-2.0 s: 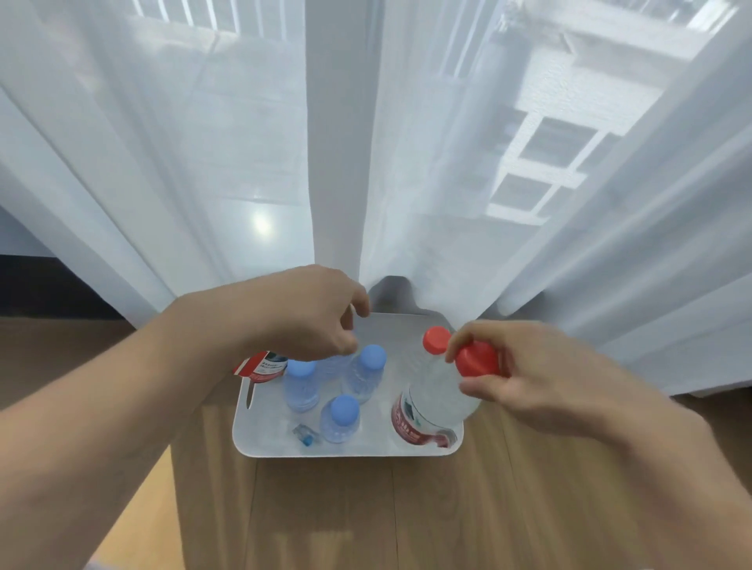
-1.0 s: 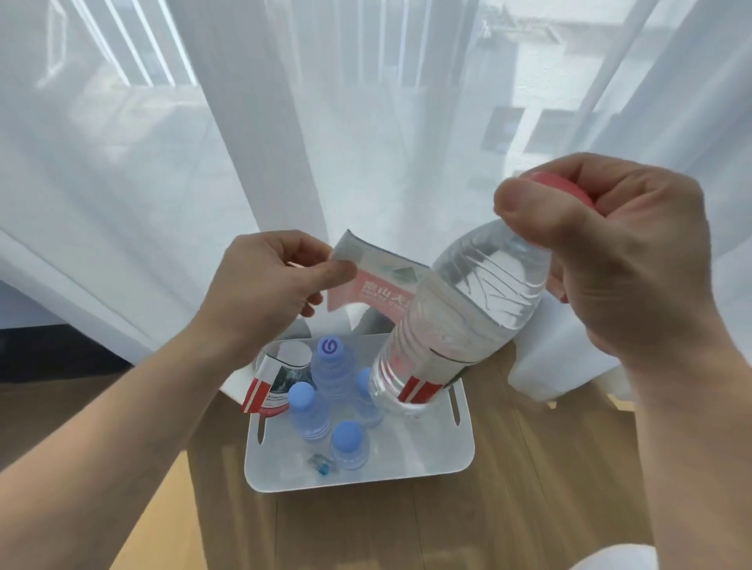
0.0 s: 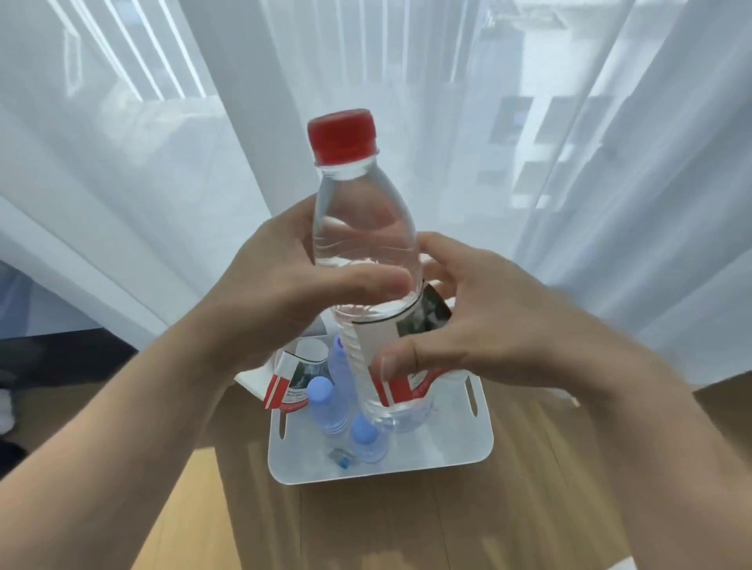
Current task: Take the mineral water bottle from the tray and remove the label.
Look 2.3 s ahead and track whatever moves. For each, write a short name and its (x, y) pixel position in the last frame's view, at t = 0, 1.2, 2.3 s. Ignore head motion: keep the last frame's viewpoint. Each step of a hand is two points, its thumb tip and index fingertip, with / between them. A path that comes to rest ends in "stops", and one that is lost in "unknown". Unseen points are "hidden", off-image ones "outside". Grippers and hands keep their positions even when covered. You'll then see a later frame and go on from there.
clear water bottle with red cap: (372, 276) (422, 376) (421, 430)
red and white bottle label: (402, 350) (505, 279) (400, 321)
left hand: (401, 294)/(397, 238) (464, 404)/(438, 346) (375, 431)/(385, 402)
right hand: (363, 381)/(361, 259) (506, 255)/(512, 260) (424, 316)/(404, 301)

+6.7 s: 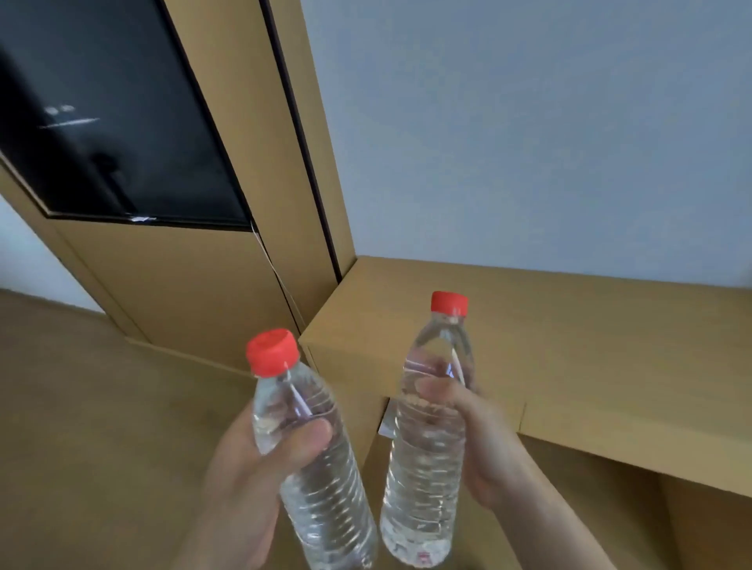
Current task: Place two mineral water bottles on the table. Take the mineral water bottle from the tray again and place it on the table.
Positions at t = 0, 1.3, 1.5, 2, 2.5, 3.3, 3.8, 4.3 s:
clear water bottle with red cap: (311, 464) (411, 204) (415, 203) (431, 190) hidden hidden hidden hidden
clear water bottle with red cap: (430, 435) (431, 206) (435, 209) (449, 193) hidden hidden hidden hidden
left hand: (342, 470)/(335, 407) (429, 217)/(416, 210) (430, 221)/(418, 211) (505, 217)/(507, 215) outside unknown
right hand: (417, 405)/(403, 384) (429, 217)/(448, 210) (432, 226)/(458, 213) (536, 229)/(538, 219) unknown

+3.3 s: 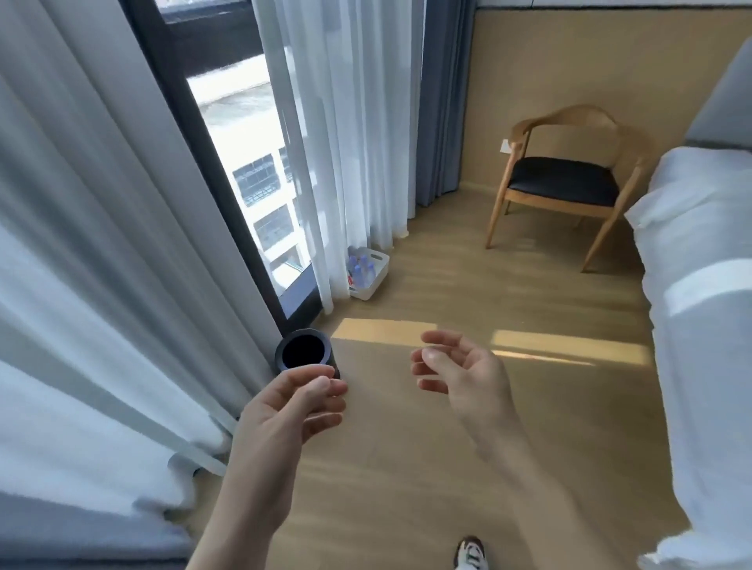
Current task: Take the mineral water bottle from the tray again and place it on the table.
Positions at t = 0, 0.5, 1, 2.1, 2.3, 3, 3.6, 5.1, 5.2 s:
ribbed water bottle with blue logo cap: hidden hidden hidden (359, 232) (359, 232) (358, 248) (364, 201) (630, 72) (687, 76)
small water bottle with plain blue cap: hidden hidden hidden (369, 222) (369, 222) (365, 253) (379, 195) (591, 93) (646, 97)
left hand: (334, 380)/(339, 375) (347, 210)/(355, 207) (382, 149)/(386, 146) (373, 193)/(375, 194) (374, 230)/(371, 235) (354, 256)/(350, 256) (360, 212)/(356, 210) (625, 82)/(632, 92) (700, 87)/(718, 96)
right hand: (425, 352)/(419, 340) (415, 195)/(410, 187) (416, 155)/(414, 148) (391, 184)/(388, 184) (390, 219)/(387, 221) (368, 260)/(363, 260) (380, 205)/(378, 202) (597, 84)/(600, 108) (663, 88)/(668, 117)

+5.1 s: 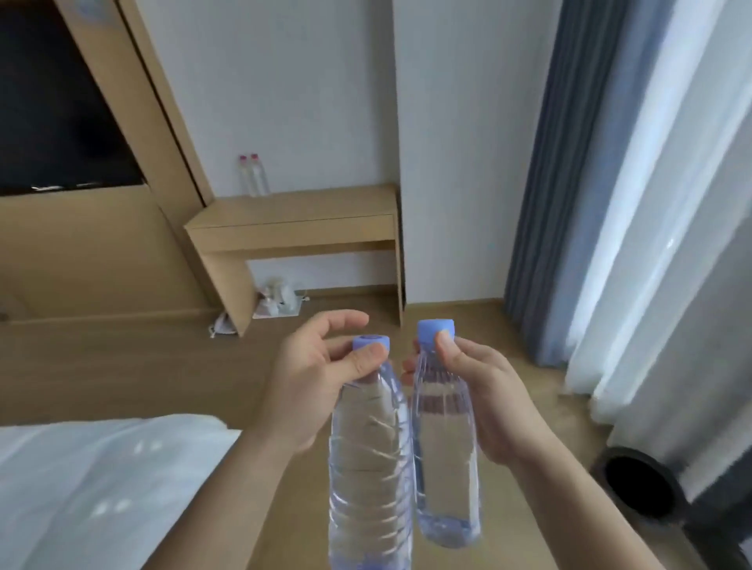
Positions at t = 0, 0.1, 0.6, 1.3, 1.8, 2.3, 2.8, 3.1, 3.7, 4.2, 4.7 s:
ribbed water bottle with blue logo cap: (370, 464) (250, 435) (220, 286) (192, 202) (164, 173) (186, 157) (215, 160) (224, 163) (226, 161) (231, 149) hidden
small water bottle with plain blue cap: (444, 437) (330, 409) (255, 261) (215, 190) (184, 169) (200, 156) (231, 167) (241, 174) (242, 172) hidden hidden
left hand: (384, 358)/(372, 324) (278, 330)/(271, 308) (205, 233)/(194, 226) (187, 171)/(178, 164) (170, 159)/(161, 148) (193, 152)/(184, 141) (224, 164)/(220, 156) (233, 167)/(231, 161) (234, 164)/(232, 159) (279, 146)/(281, 145) (336, 185)/(336, 181)
right hand: (431, 335)/(410, 367) (332, 318)/(313, 347) (235, 218)/(233, 250) (198, 168)/(200, 185) (178, 161)/(177, 159) (200, 157)/(201, 151) (231, 168)/(234, 165) (242, 173)/(246, 172) (243, 166)/(253, 165) (287, 150)/(287, 146) (330, 200)/(331, 194)

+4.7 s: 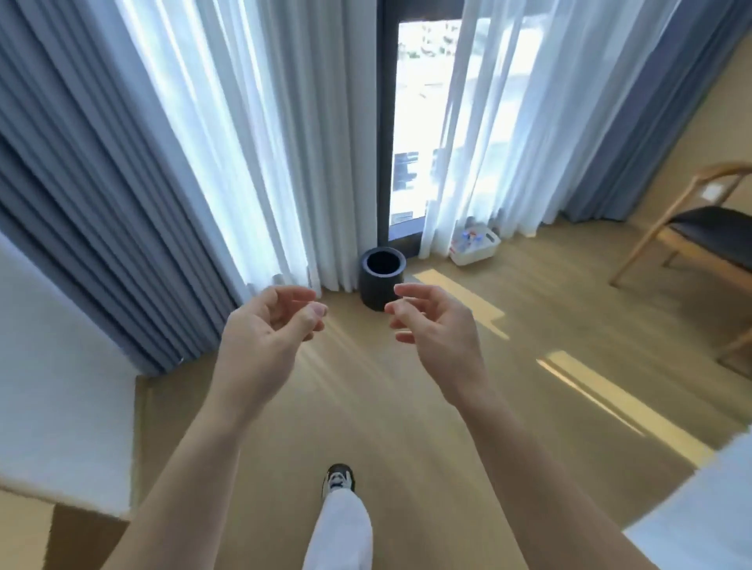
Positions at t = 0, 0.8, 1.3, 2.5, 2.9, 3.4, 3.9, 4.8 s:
small water bottle with plain blue cap: hidden hidden hidden (488, 191) (468, 237) (472, 227) (491, 168) (500, 111)
small water bottle with plain blue cap: hidden hidden hidden (496, 191) (480, 238) (489, 232) (511, 176) (510, 106)
left hand: (320, 306)/(320, 297) (491, 125)/(492, 121) (521, 95)/(523, 92) (488, 194)/(483, 195) (473, 237)/(466, 234) (475, 224)/(469, 225) (493, 164)/(487, 165) (503, 106)/(497, 103)
right hand: (395, 303)/(391, 289) (535, 147)/(534, 139) (571, 109)/(570, 105) (503, 194)/(502, 197) (483, 238)/(482, 234) (486, 230)/(487, 230) (508, 174)/(511, 172) (512, 99)/(510, 98)

